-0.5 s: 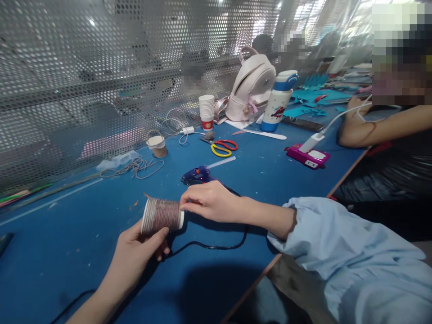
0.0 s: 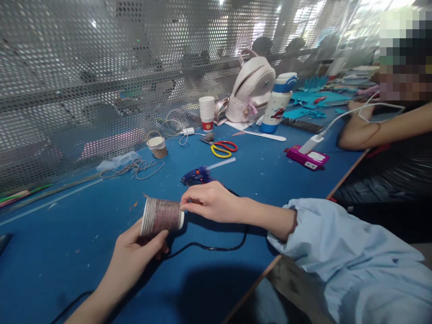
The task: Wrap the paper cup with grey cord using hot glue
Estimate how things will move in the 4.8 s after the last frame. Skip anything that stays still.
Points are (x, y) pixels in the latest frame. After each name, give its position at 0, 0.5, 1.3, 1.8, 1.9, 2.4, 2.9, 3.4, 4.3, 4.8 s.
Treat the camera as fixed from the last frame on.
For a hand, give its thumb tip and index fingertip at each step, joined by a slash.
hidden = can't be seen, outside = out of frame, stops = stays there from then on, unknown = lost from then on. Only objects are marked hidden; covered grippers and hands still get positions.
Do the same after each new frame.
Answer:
paper cup wrapped in grey cord: (162, 216) (162, 216) (161, 217) (160, 217) (162, 213) (163, 216) (150, 207) (149, 206) (154, 207) (154, 209)
blue hot glue gun: (198, 176) (198, 176) (198, 176) (198, 176) (198, 176) (198, 176) (198, 176) (198, 176) (198, 178) (205, 190)
left hand: (167, 230)/(163, 243) (168, 231)/(164, 243) (167, 233)/(163, 243) (165, 229)/(161, 237) (168, 228)/(164, 231) (171, 223)/(166, 230) (163, 215)/(161, 218) (161, 214)/(161, 214) (165, 213)/(163, 217) (167, 218)/(162, 228)
right hand: (181, 207)/(182, 209) (183, 206)/(183, 210) (181, 209)/(184, 210) (185, 215)/(178, 208) (186, 211)/(179, 205) (184, 209)/(178, 205) (182, 226)/(181, 219) (181, 220)/(173, 206) (198, 188)/(203, 188) (204, 204)/(213, 202)

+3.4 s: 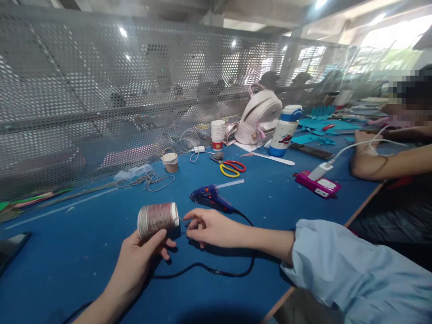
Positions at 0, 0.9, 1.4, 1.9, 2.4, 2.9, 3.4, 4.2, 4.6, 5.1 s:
paper cup wrapped in grey cord: (158, 219) (163, 220) (163, 222) (164, 223) (165, 223) stops
blue hot glue gun: (208, 196) (206, 196) (215, 209) (212, 222) (213, 225) (213, 225) (213, 230) (216, 219) (217, 220) (217, 215)
left hand: (168, 228)/(168, 228) (173, 227)/(169, 231) (173, 233)/(167, 244) (173, 234)/(168, 245) (172, 234)/(168, 245) (172, 235)/(168, 245) (171, 237)/(167, 248) (169, 241)/(165, 248) (169, 243)/(166, 247) (170, 245)/(167, 249)
right hand: (186, 237)/(180, 222) (205, 205)/(210, 206) (211, 222)/(220, 222) (210, 235)/(216, 234) (213, 238)/(216, 236) (214, 241)/(217, 238) (215, 244)/(217, 240) (213, 232)/(223, 232) (214, 233)/(224, 233) (213, 228)/(228, 227)

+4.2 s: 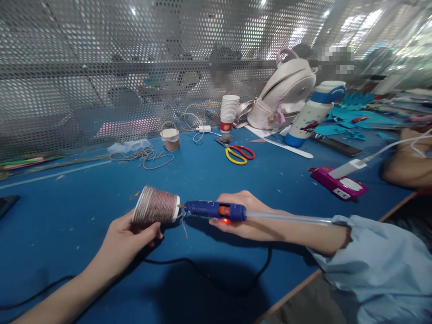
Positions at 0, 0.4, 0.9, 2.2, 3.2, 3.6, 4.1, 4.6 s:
blue hot glue gun: (215, 211) (216, 212) (216, 206) (212, 225) (212, 231) (212, 231) (214, 224) (219, 198)
right hand: (209, 222)/(220, 222) (210, 223)/(221, 224) (209, 218)/(227, 218) (207, 238)/(219, 236) (216, 240)/(220, 236) (216, 240)/(220, 235) (215, 237)/(217, 231) (210, 213)/(227, 215)

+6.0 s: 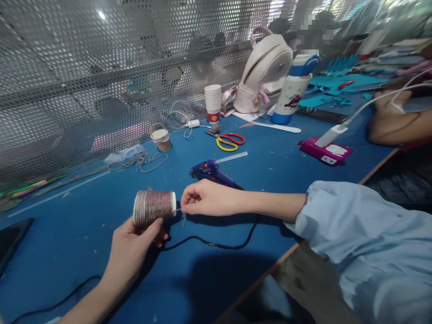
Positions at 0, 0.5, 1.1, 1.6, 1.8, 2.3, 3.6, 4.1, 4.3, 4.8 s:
paper cup wrapped in grey cord: (155, 207) (159, 210) (162, 211) (164, 212) (163, 213) (163, 213) (166, 216) (160, 214) (162, 216) (163, 209)
left hand: (163, 218)/(159, 225) (167, 220)/(163, 228) (170, 223)/(165, 232) (172, 226)/(167, 237) (170, 225)/(165, 237) (169, 228)/(167, 238) (170, 232)/(167, 244) (168, 230)/(165, 238) (167, 233)/(167, 239) (172, 226)/(165, 219)
right hand: (184, 212)/(185, 210) (177, 205)/(180, 211) (179, 205)/(183, 208) (180, 206)/(184, 208) (181, 203)/(185, 206) (183, 205)/(187, 206) (184, 204)/(191, 207) (191, 211)/(182, 202) (184, 220)/(182, 208) (180, 210)/(183, 200)

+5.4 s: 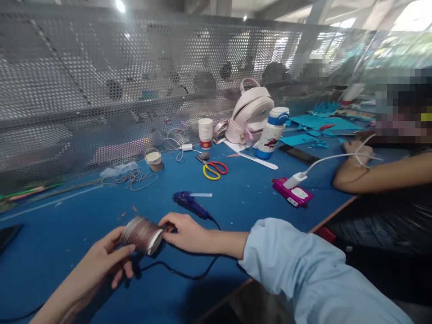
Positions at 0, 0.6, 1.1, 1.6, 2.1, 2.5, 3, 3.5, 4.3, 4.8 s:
paper cup wrapped in grey cord: (142, 236) (145, 212) (151, 219) stops
blue hot glue gun: (187, 200) (187, 200) (186, 198) (185, 226) (187, 234) (187, 239) (185, 237) (187, 232) (188, 226) (191, 221)
left hand: (142, 240)/(141, 231) (147, 219)/(143, 222) (155, 223)/(150, 226) (151, 224)/(145, 231) (152, 223)/(145, 234) (151, 223)/(143, 237) (151, 224)/(144, 238) (151, 224)/(144, 236) (150, 227)/(144, 236) (150, 228)/(143, 235)
right hand: (162, 236)/(157, 230) (203, 224)/(198, 227) (188, 207)/(194, 208) (189, 237)/(192, 237) (196, 244)/(195, 242) (197, 247)/(197, 246) (196, 243)/(198, 243) (196, 241)/(196, 239) (193, 236)/(197, 236) (194, 232)/(201, 233)

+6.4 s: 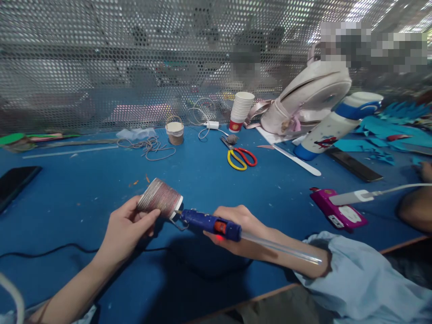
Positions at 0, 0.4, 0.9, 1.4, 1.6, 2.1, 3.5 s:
paper cup wrapped in grey cord: (161, 199) (161, 198) (161, 199) (160, 199) (158, 197) (155, 196) (172, 207)
blue hot glue gun: (211, 224) (211, 225) (206, 232) (215, 208) (224, 182) (217, 182) (217, 184)
left hand: (160, 208)/(153, 208) (160, 207)/(152, 211) (161, 207)/(154, 211) (159, 208)/(152, 211) (161, 203)/(152, 209) (160, 198)/(150, 204) (177, 214)/(168, 223)
right hand: (209, 234)/(213, 233) (210, 234)/(212, 231) (211, 238)/(209, 236) (208, 217)/(220, 221) (214, 191)/(219, 204) (227, 196)/(244, 202) (189, 217)/(187, 219)

